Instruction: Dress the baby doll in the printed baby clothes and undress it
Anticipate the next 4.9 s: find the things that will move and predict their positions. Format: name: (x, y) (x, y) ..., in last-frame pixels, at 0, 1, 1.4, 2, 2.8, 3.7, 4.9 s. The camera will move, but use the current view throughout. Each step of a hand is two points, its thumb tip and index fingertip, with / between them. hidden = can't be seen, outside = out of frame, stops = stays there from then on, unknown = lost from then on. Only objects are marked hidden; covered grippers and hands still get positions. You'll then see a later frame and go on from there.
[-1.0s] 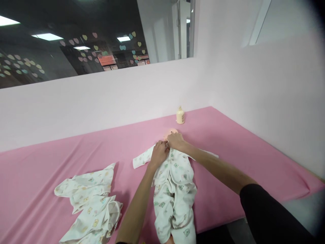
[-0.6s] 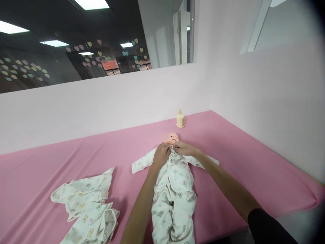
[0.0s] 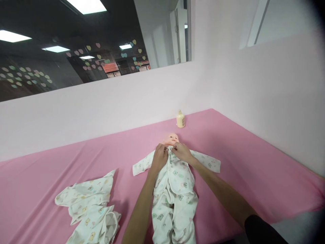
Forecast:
left hand: (166, 149)/(168, 149) (166, 152)/(167, 151) (168, 151)/(169, 149) (168, 155)/(171, 156) (168, 154)/(169, 157) (162, 155)/(163, 157) (165, 164)/(167, 169)
right hand: (174, 148)/(175, 151) (172, 155)/(173, 155) unknown

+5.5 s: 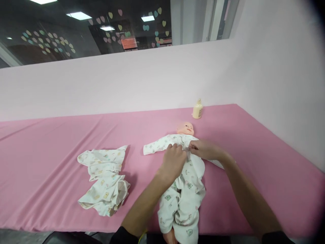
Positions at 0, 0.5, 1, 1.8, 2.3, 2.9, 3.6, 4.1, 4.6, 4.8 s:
green-printed baby shirt: (184, 153) (184, 151) (183, 150) (183, 150) (183, 150) (184, 150) (184, 150) (184, 151) (186, 150) (191, 147)
left hand: (178, 158)/(181, 160) (180, 162)/(184, 157) (181, 164)/(185, 162) (181, 162)/(188, 159) (181, 161)/(185, 161) (181, 163)/(185, 163) (179, 159)/(182, 162) (173, 154)/(177, 159) (169, 151)/(174, 156) (157, 143)/(159, 147)
right hand: (191, 150)/(195, 153) (187, 149)/(190, 154) (178, 163)/(189, 154) (181, 153)/(188, 154) (184, 158)/(187, 156) (187, 156)/(188, 156) (188, 155)/(188, 154) (185, 160)/(188, 155) (200, 147)/(200, 144) (216, 144)/(216, 142)

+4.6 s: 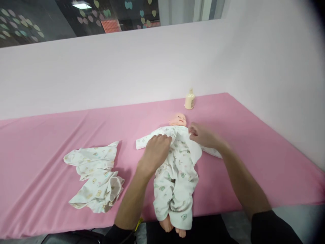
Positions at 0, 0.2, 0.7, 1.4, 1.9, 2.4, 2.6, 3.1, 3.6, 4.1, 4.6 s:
green-printed baby shirt: (178, 142) (183, 139) (183, 141) (184, 140) (183, 141) (182, 142) (182, 142) (182, 144) (181, 144) (179, 144) (185, 143)
left hand: (161, 144)/(166, 148) (148, 137)/(151, 140) (144, 135)/(143, 131) (151, 130)/(151, 132) (145, 134)/(145, 138) (146, 135)/(146, 138) (146, 136)/(145, 139) (145, 139)/(144, 141) (145, 141)/(143, 142) (145, 140)/(144, 142) (182, 131)/(182, 128)
right hand: (193, 137)/(192, 135) (208, 133)/(208, 131) (214, 134)/(213, 134) (159, 137)/(157, 132) (163, 135)/(162, 126) (154, 139)/(151, 135) (150, 140)/(147, 137) (157, 137)/(154, 133) (154, 138)/(151, 136) (180, 135)/(179, 132) (216, 141)/(218, 145)

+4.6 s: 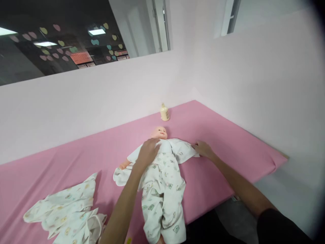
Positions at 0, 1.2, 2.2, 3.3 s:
green-printed baby shirt: (168, 155) (171, 155) hidden (178, 156)
left hand: (158, 145)/(159, 141) (177, 148)/(179, 144) (183, 149)/(187, 145) (186, 142)/(185, 137)
right hand: (193, 145)/(196, 148) (193, 142)/(194, 142) unknown

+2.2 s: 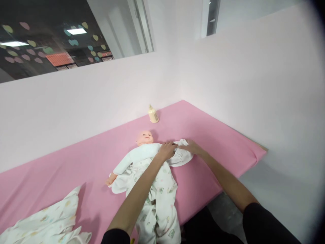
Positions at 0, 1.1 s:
left hand: (172, 151)/(176, 147) (175, 144)/(173, 139)

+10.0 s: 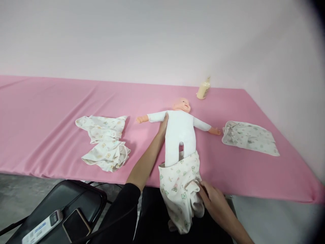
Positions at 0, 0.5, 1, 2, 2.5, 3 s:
green-printed baby pants: (181, 190) (181, 192) (182, 193) (181, 211) (187, 224) (192, 201)

